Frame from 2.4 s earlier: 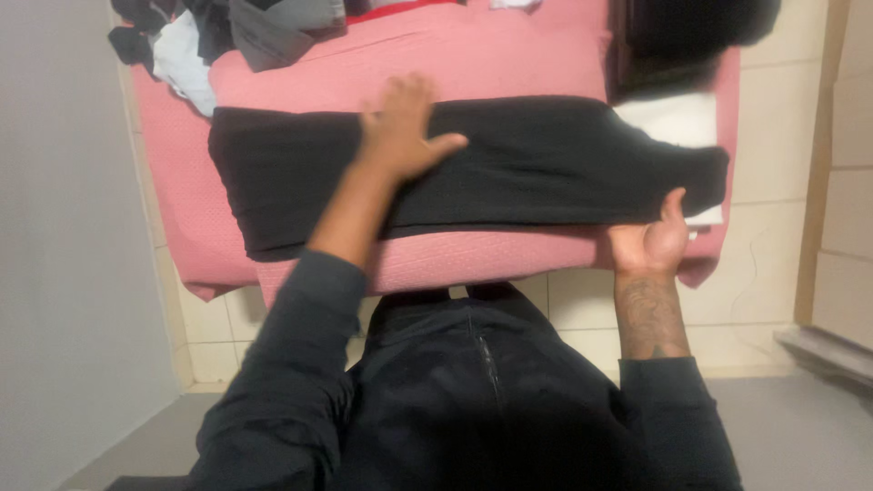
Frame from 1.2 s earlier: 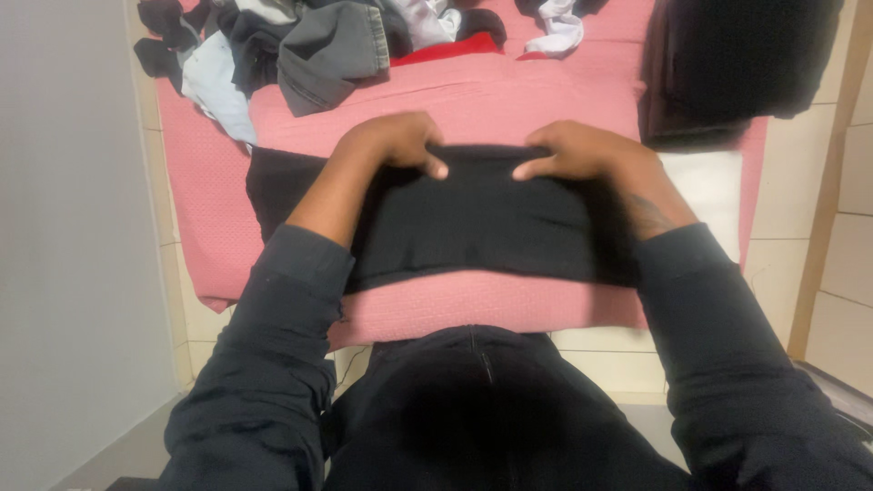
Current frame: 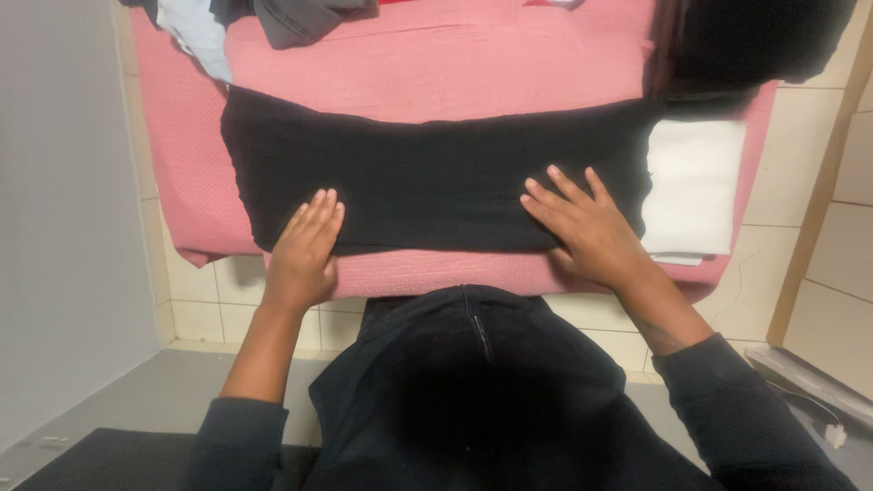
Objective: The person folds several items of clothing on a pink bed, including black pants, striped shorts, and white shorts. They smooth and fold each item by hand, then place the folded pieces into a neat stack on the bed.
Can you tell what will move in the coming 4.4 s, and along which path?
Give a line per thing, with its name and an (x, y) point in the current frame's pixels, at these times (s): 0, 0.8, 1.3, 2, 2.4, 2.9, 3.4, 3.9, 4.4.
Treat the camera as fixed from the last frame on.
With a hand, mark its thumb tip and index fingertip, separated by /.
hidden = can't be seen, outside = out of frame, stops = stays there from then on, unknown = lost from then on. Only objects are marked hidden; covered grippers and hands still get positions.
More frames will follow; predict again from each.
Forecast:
black pants: (436, 181) (485, 188) (514, 168) (468, 171) (402, 160) (395, 159) (406, 185) (306, 203) (318, 193)
left hand: (323, 249)/(342, 205) (490, 190)/(488, 135) (590, 253)/(615, 181) (510, 111)/(559, 128) (416, 140)/(424, 124) (405, 146)/(381, 99) (493, 274)/(471, 195) (357, 233)/(366, 202) (350, 223)/(356, 206)
right hand: (548, 242)/(529, 196) (635, 196)/(619, 189) (681, 200)/(656, 197) (616, 176)/(625, 136) (455, 201)/(448, 147) (481, 173)/(488, 115) (531, 162)/(525, 135) (346, 179)/(338, 132) (356, 158)/(364, 122)

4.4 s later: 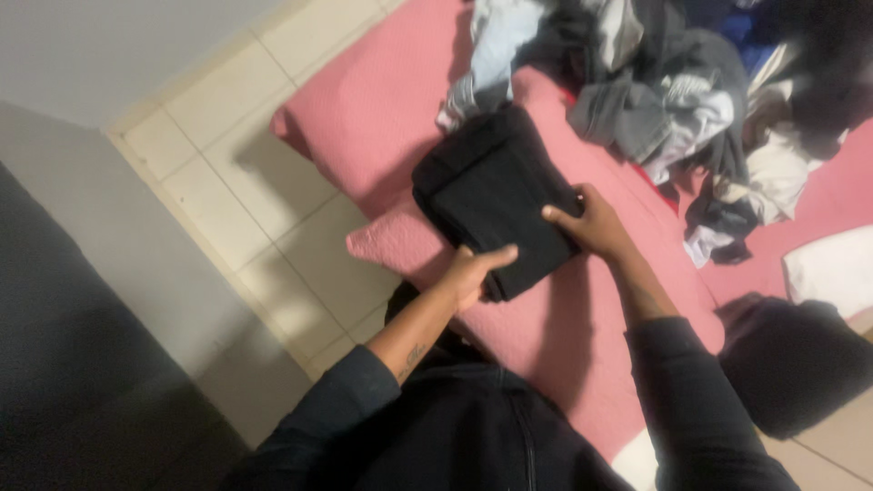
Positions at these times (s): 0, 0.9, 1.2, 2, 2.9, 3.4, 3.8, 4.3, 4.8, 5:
black pants: (498, 202) (542, 267) (547, 275) (527, 260) (529, 257) (547, 272) (552, 272) (558, 259) (577, 251) (554, 244)
left hand: (512, 253)/(513, 241) (485, 368)/(525, 326) (485, 345)/(519, 318) (482, 319)/(489, 316) (512, 312)/(495, 274) (477, 331)/(503, 284) (493, 324)/(500, 283) (522, 247)/(488, 224) (521, 240)/(500, 222) (517, 236)/(494, 218)
right hand: (548, 215)/(569, 199) (637, 312)/(620, 286) (622, 300)/(599, 274) (580, 319)/(574, 311) (571, 280)/(572, 257) (600, 318)/(588, 274) (607, 324)/(575, 274) (605, 261)/(591, 266) (541, 259)/(560, 215) (573, 243)/(604, 208)

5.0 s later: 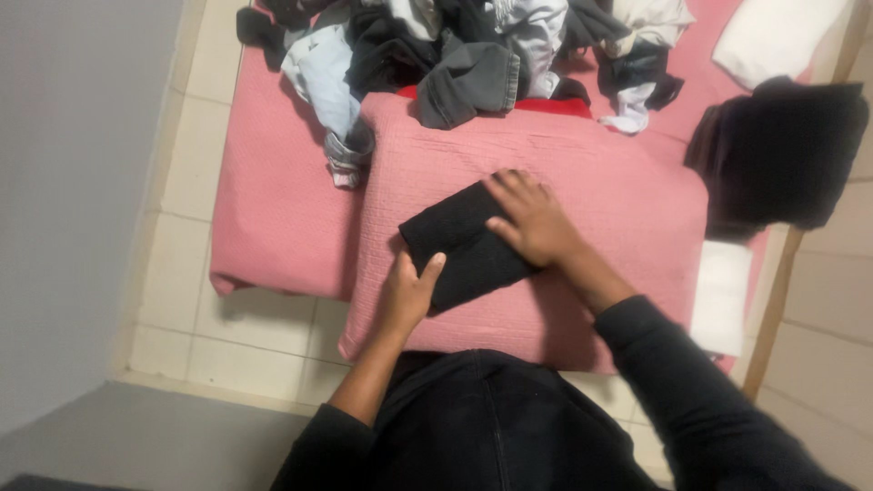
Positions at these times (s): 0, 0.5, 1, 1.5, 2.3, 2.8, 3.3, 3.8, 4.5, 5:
black pants: (471, 243) (464, 257) (556, 273) (805, 216) (815, 157) (838, 151) (823, 149) (817, 158) stops
light striped shorts: (532, 34) (532, 34) (532, 34) (532, 34) (532, 34) (532, 34) (532, 34) (532, 34) (532, 3) (641, 147)
left hand: (440, 256)/(415, 249) (434, 251)/(425, 234) (544, 231)/(534, 217) (818, 158)/(830, 151) (841, 123)/(828, 95) (866, 150)/outside (847, 153)/outside (817, 149)/(825, 145) (548, 144)/(557, 138) (505, 81)/(454, 70)
right hand: (487, 223)/(487, 175) (506, 249)/(524, 236) (625, 305)/(618, 279) (830, 262)/(828, 241) (852, 197)/(866, 196) (860, 161)/outside (844, 164)/outside (833, 152)/(872, 120) (547, 39)/(572, 6) (720, 144)/(674, 129)

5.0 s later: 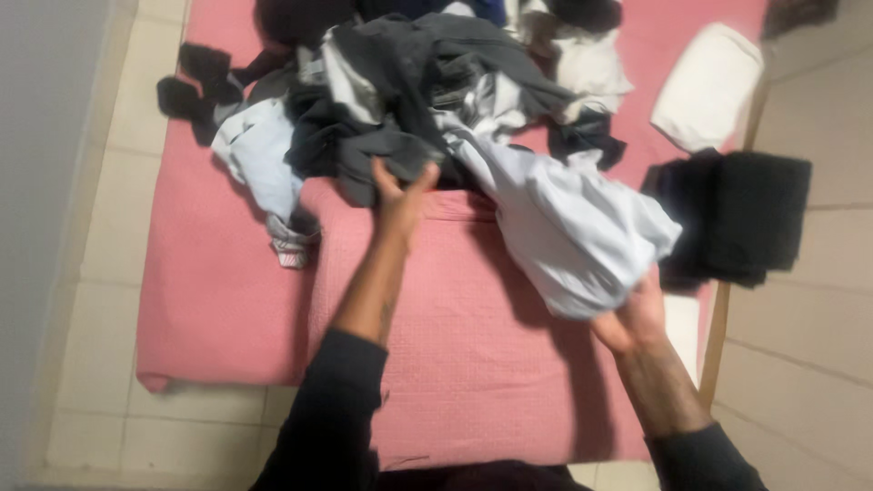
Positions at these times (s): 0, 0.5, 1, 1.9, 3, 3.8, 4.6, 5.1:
light striped shorts: (573, 225) (564, 309) (524, 303) (455, 328) (508, 374) (498, 467) (543, 418) (485, 484)
dark gray garment: (386, 157) (348, 147) (292, 181) stops
left hand: (431, 169)/(381, 152) (403, 185)/(398, 178) (483, 284)/(481, 285) (233, 332)/(283, 301) (432, 421)/(487, 391) (524, 485)/(537, 481) outside outside
right hand: (639, 244)/(597, 222) (673, 348)/(633, 324) (521, 419)/(515, 379) (542, 434)/(541, 426) (534, 439)/(530, 386) outside (743, 438)/(704, 392) outside

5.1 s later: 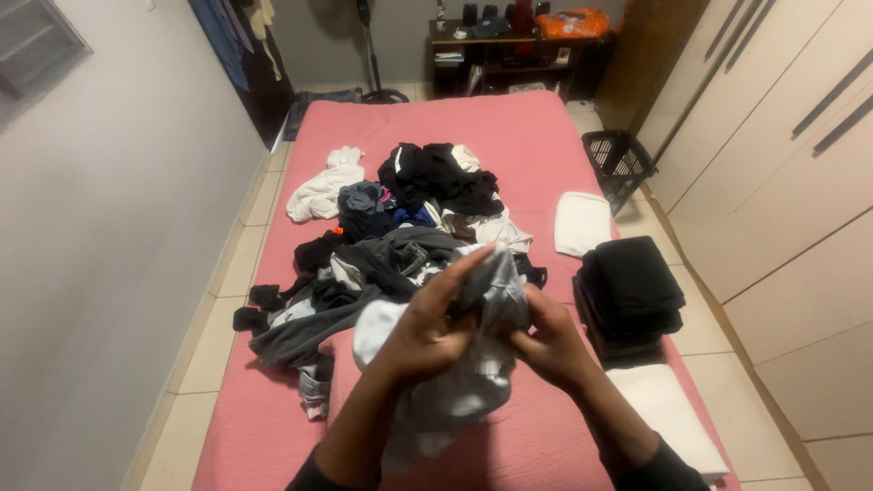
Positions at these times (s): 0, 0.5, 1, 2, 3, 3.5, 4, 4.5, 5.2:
light striped shorts: (450, 357) (533, 340) (490, 291) (518, 323) (517, 338) (515, 354) (531, 328) (497, 314) (445, 347)
left hand: (464, 320)/(484, 251) (518, 383)/(513, 320) (413, 275)/(412, 259) (504, 344)/(505, 318) (407, 318)/(422, 324) (447, 373)/(471, 370) (410, 345)/(421, 319) (341, 273)/(343, 255) (373, 254)/(372, 253)
right hand: (498, 332)/(497, 302) (558, 250)/(532, 247) (597, 224)/(582, 226) (474, 325)/(463, 308) (596, 273)/(565, 261) (550, 283)/(513, 279) (669, 266)/(598, 257) (615, 279)/(585, 267) (547, 366)/(528, 357)

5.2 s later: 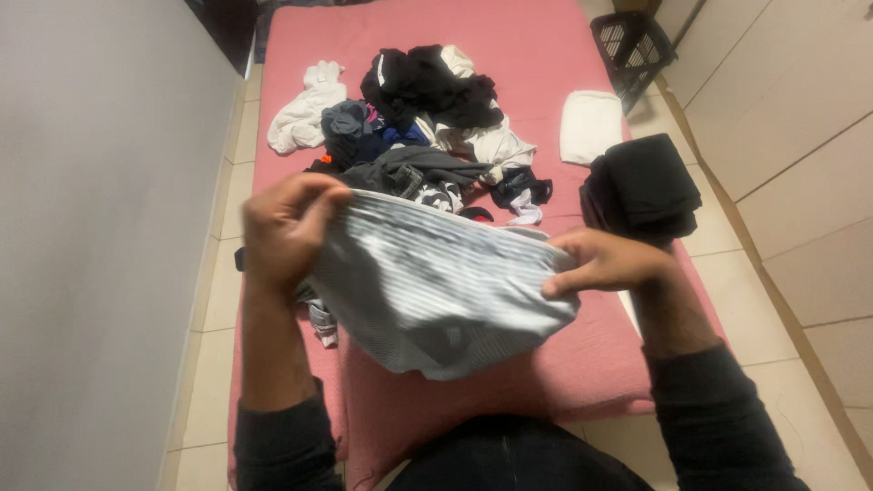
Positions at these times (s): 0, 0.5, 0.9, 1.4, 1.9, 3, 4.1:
light striped shorts: (436, 286) (503, 273) (495, 299) (490, 282) (494, 273) (528, 271) (499, 190)
left hand: (342, 193)/(342, 193) (368, 209)/(357, 211) (376, 276)/(362, 225) (381, 252)/(354, 244) (320, 239)/(330, 215) (450, 185)/(497, 170) (431, 177)/(429, 156)
right hand: (547, 294)/(527, 286) (670, 193)/(661, 212) (648, 246)/(661, 233) (611, 221)/(615, 205) (635, 169)/(644, 162) (585, 146)/(572, 142) (584, 181)/(592, 156)

